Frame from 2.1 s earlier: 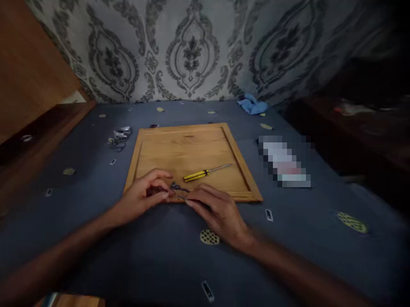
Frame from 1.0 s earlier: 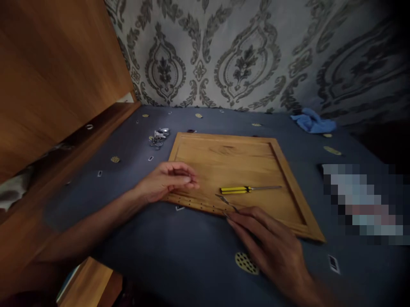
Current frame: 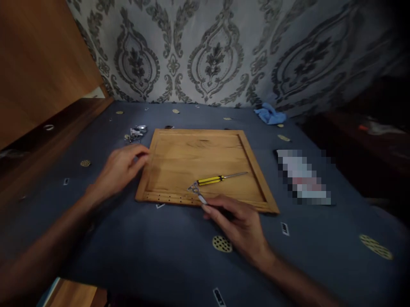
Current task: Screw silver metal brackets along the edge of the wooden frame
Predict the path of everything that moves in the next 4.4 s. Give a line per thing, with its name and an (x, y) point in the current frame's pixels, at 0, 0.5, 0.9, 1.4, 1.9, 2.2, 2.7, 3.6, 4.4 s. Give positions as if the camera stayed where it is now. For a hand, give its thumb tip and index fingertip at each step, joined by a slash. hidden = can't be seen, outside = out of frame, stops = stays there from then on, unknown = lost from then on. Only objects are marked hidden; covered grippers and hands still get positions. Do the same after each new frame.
silver metal bracket: (197, 193) (185, 189) (185, 189) (185, 189) (176, 186) (173, 187) (176, 182) stops
left hand: (147, 156)/(150, 157) (186, 207)/(179, 175) (191, 207)/(182, 183) (187, 203)/(183, 183) (178, 198)/(176, 181) (171, 197)/(172, 181) (177, 193)/(174, 177) (177, 189)/(174, 174) (180, 193)/(174, 176)
right hand: (201, 206)/(199, 205) (182, 201)/(179, 207) (188, 199)/(181, 213) (186, 201)/(173, 207) (200, 187)/(201, 173) (197, 189)/(199, 177) (197, 184)/(198, 171) (196, 185)/(198, 171) (195, 193)/(195, 177)

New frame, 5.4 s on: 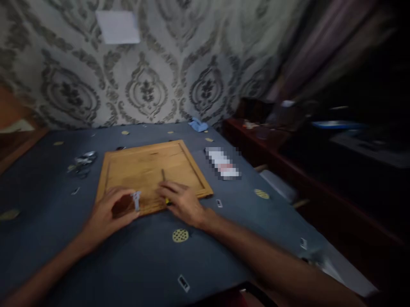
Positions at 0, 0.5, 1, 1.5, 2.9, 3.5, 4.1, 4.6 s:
silver metal bracket: (137, 200) (99, 214) (107, 225) stops
yellow and black screwdriver: (165, 188) (158, 195) (129, 212) stops
left hand: (136, 209)/(134, 195) (99, 228)/(102, 205) (106, 244)/(111, 214) (109, 248)/(111, 213) (111, 243)/(111, 219) (112, 243)/(111, 219) (110, 243)/(110, 218) (109, 242)/(110, 216)
right hand: (156, 206)/(153, 193) (158, 202)/(149, 202) (121, 224)/(112, 223) (120, 223)/(111, 226) (119, 225)/(110, 228) (118, 226)/(109, 230) stops

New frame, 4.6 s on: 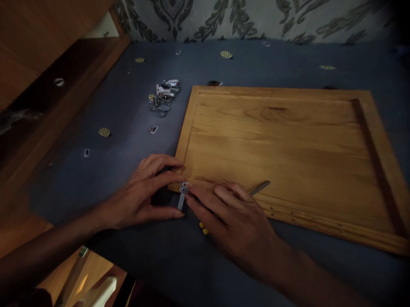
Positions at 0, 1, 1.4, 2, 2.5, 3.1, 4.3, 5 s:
yellow and black screwdriver: (233, 206) (233, 206) (235, 203) (231, 207) (236, 206) (234, 207) (249, 196) (241, 191)
right hand: (202, 207)/(185, 197) (203, 208)/(184, 194) (204, 205)/(185, 197) (194, 205)/(183, 198) (196, 206)/(182, 195) (198, 204)/(182, 196) (222, 199)/(197, 185) (196, 214)/(185, 199)

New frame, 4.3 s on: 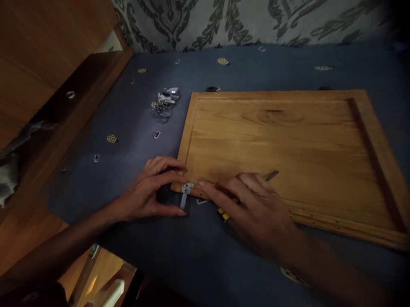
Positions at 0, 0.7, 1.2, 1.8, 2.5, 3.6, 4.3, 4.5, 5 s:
yellow and black screwdriver: (247, 194) (239, 190) (244, 190) stops
left hand: (188, 214)/(188, 184) (187, 210)/(187, 183) (188, 212)/(188, 183) (187, 212)/(188, 185) (140, 138)/(141, 139) (150, 138)/(151, 139) (145, 143)/(145, 147) (159, 151)/(156, 152) (192, 184)/(188, 188)
right hand: (221, 197)/(199, 185) (198, 212)/(188, 199) (203, 205)/(188, 199) (203, 206)/(187, 199) (203, 208)/(187, 196) (202, 207)/(186, 195) (203, 204)/(186, 195) stops

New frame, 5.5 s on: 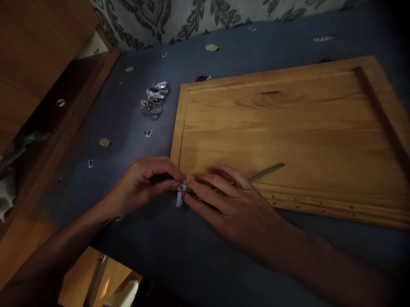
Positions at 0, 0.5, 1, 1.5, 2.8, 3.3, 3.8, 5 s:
yellow and black screwdriver: (243, 182) (243, 182) (243, 182) (243, 182) (234, 128) (180, 158) (181, 156) (171, 156)
left hand: (187, 182)/(185, 184) (186, 182)/(188, 187) (181, 220)/(182, 177) (187, 214)/(185, 180) (191, 212)/(182, 184) (192, 211)/(175, 189) (192, 215)/(181, 186) (191, 213)/(181, 184)

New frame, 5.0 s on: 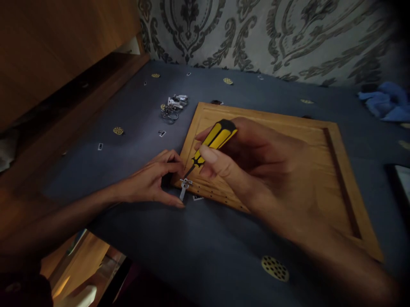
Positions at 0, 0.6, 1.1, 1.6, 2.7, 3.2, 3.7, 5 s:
yellow and black screwdriver: (205, 151) (204, 152) (207, 156) (208, 156) (201, 158) (201, 156) hidden (204, 156)
right hand: (186, 154)/(201, 157) (184, 157)/(198, 159) (179, 163)/(214, 164) (177, 164)/(206, 169) (181, 170)/(205, 180) (180, 173)/(205, 178) unknown

